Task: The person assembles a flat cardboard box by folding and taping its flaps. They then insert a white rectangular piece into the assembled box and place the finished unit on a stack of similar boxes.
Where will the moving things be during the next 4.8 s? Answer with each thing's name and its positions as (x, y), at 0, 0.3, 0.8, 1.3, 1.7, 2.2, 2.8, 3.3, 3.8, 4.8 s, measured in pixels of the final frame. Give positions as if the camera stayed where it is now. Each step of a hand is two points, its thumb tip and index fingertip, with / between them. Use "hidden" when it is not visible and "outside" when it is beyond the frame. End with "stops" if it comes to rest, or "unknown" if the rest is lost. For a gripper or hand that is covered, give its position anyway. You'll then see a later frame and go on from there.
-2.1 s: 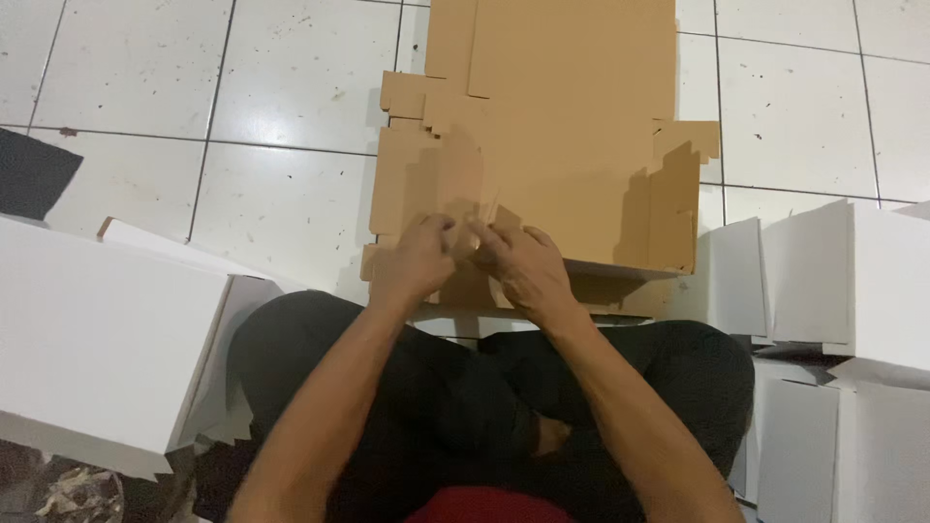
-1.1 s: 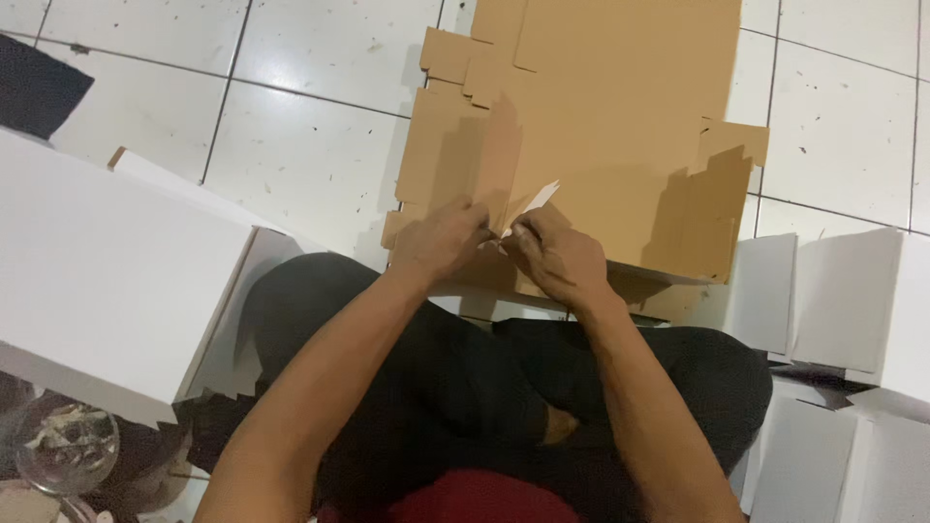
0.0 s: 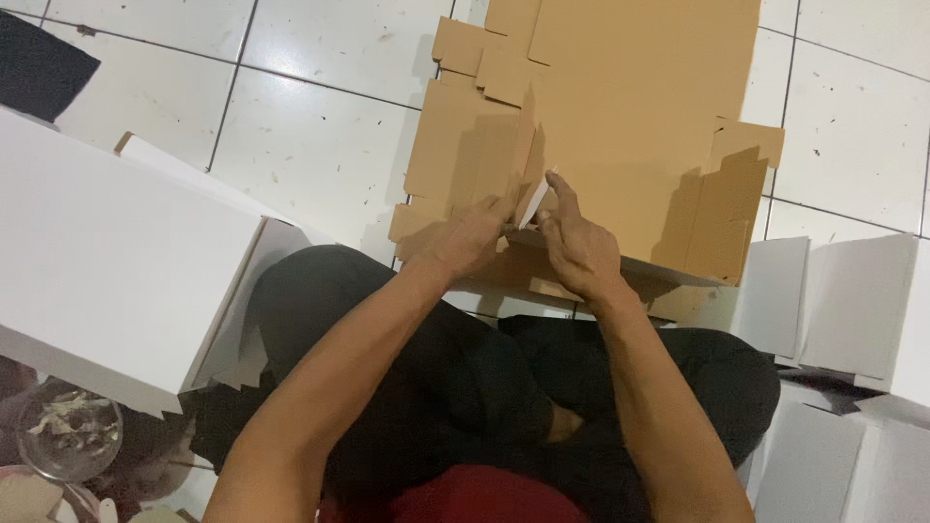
brown die-cut cardboard box: (628, 113) (628, 111) (630, 115) (636, 111) (606, 129) (613, 125) (590, 131) (592, 142) (629, 144) (625, 131)
left hand: (508, 237)/(513, 227) (510, 230)/(511, 234) (520, 223)/(529, 201) (539, 214)/(523, 196) (527, 259)/(501, 220) (494, 267)/(493, 253) (494, 255)/(492, 235) (486, 257)/(488, 235) (514, 243)/(511, 210) (655, 307)/(650, 302)
right hand: (549, 221)/(556, 184) (547, 223)/(558, 179) (543, 224)/(545, 198) (532, 258)/(542, 238) (532, 292)/(526, 287) (500, 326)/(513, 313) (724, 180)/(736, 179) (759, 203)/(762, 213) (773, 319)/(768, 274) (690, 323)/(676, 306)

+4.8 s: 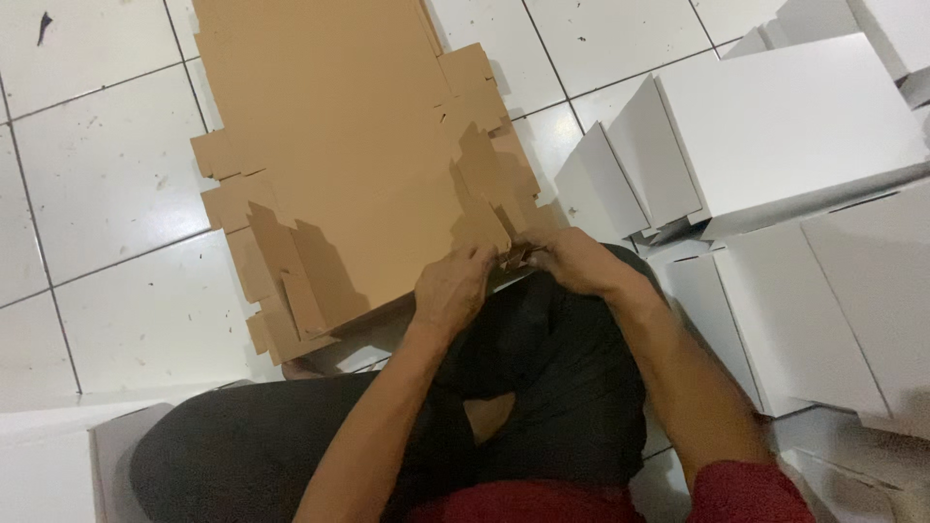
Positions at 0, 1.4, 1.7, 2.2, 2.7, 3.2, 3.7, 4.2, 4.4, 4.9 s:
left hand: (492, 270)/(489, 267) (474, 273)/(485, 266) (476, 271)/(488, 262) (481, 274)/(490, 266) (482, 279)/(490, 264) (487, 268)/(493, 260) (495, 270)/(492, 268) (491, 266)/(493, 272) (495, 256)/(494, 266) (493, 266)/(496, 248)
right hand: (523, 266)/(506, 258) (522, 251)/(522, 250) (521, 248)/(520, 251) (514, 250)/(517, 251) (521, 249)/(517, 234) (499, 232)/(511, 258) (504, 235)/(510, 262) (502, 253)/(520, 275) (514, 236)/(521, 269) (497, 220)/(498, 234)

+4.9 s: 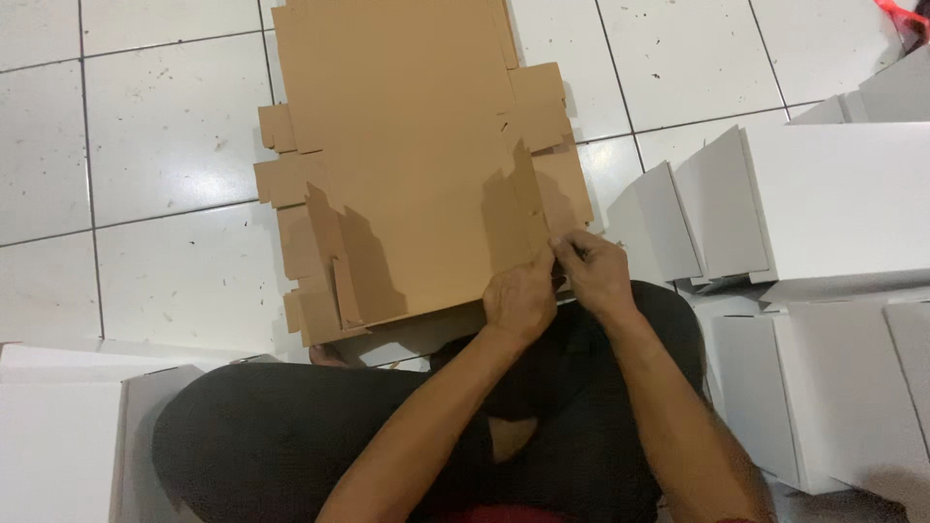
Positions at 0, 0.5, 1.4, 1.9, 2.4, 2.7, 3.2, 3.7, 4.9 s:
left hand: (541, 287)/(548, 270) (548, 281)/(548, 288) (544, 279)/(545, 285) (560, 281)/(558, 271) (553, 282)/(563, 273) (543, 294)/(547, 289) (539, 287)/(539, 293) (351, 171)/(337, 164) (351, 172)/(333, 149)
right hand: (557, 243)/(553, 256) (570, 283)/(567, 292) (566, 275)/(566, 291) (578, 277)/(573, 268) (569, 279)/(567, 271) (557, 263)/(557, 260) (526, 222)/(534, 227) (519, 221)/(529, 225) (524, 120)/(534, 107)

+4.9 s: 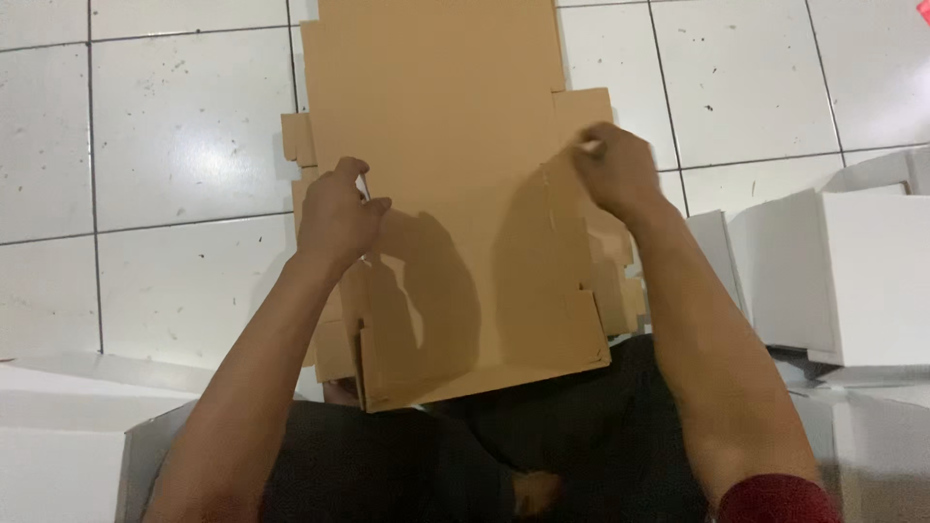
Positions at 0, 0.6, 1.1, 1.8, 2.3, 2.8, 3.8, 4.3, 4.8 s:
brown die-cut cardboard box: (453, 196) (449, 261) (463, 254) (457, 254) (456, 246) (452, 246) (442, 237) (445, 235) (457, 249)
left hand: (383, 207)/(363, 179) (371, 332)/(376, 312) (541, 307)/(515, 274) (568, 260)/(570, 247) (552, 242)/(552, 236) (547, 249)/(558, 223) (530, 229)/(533, 219) (538, 230)/(533, 217) (543, 275)/(549, 271)
right hand: (572, 160)/(583, 144) (577, 273)/(581, 236) (587, 308)/(590, 313) (590, 262)/(600, 231) (598, 254)/(583, 225) (585, 253)/(578, 231) (588, 235)/(576, 233) (587, 233)/(571, 237) (598, 247)/(577, 233)

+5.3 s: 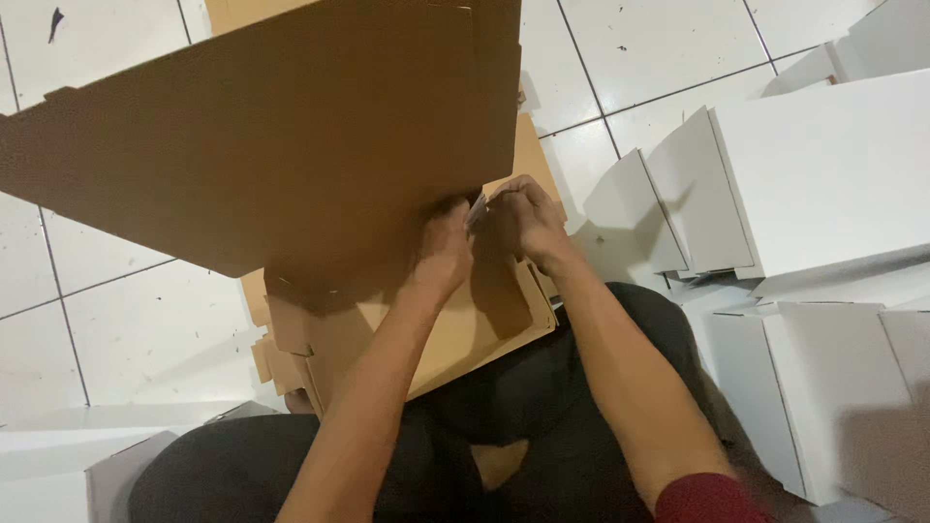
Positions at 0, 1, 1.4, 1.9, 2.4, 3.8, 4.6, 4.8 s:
brown die-cut cardboard box: (372, 240) (369, 241) (370, 242) (371, 240) (380, 247) (382, 257) (379, 265) (374, 264)
left hand: (467, 242)/(467, 240) (467, 249)/(470, 207) (472, 233)/(473, 229) (473, 236)/(477, 219) (473, 241)/(484, 225) (505, 245)/(474, 207) (489, 254)/(480, 228) (488, 251)/(491, 239)

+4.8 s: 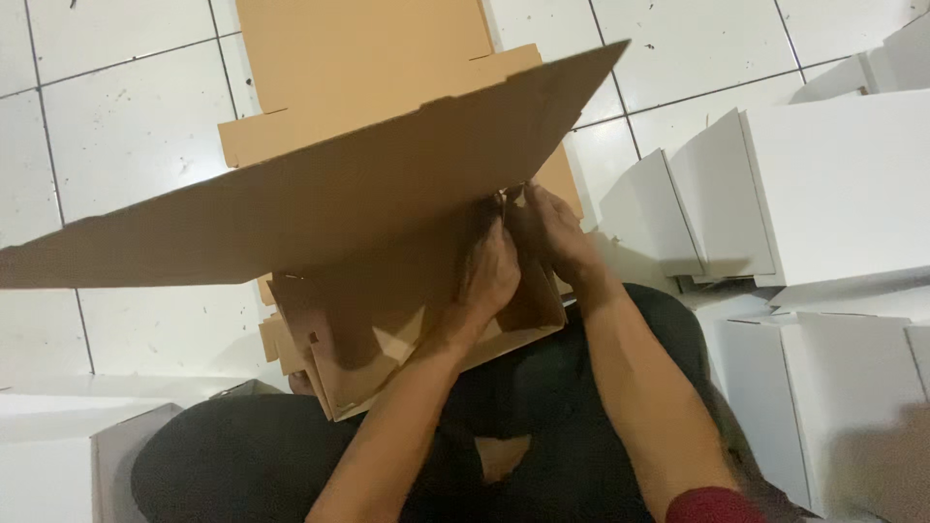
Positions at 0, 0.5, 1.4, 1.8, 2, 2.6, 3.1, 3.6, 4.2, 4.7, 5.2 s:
brown die-cut cardboard box: (389, 247) (387, 240) (392, 242) (390, 240) (391, 245) (386, 235) (379, 227) (384, 225) (384, 218) (383, 220) (378, 211)
left hand: (505, 241)/(508, 230) (504, 242)/(497, 224) (508, 256)/(487, 222) (480, 231)/(491, 220) (481, 232)/(494, 218) (492, 231)/(485, 211) (485, 230)/(478, 208) (448, 189)/(431, 179) (454, 189)/(434, 179) (456, 202)/(422, 193) (448, 180)/(425, 161)
right hand: (522, 184)/(499, 200) (519, 185)/(501, 193) (518, 193)/(504, 202) (515, 199)/(501, 206) (516, 197)/(500, 198) (507, 193)/(493, 195) (518, 198)/(502, 185) (514, 200)/(501, 204) (520, 195)/(499, 200) (488, 202)/(486, 210) (488, 190)/(482, 206)

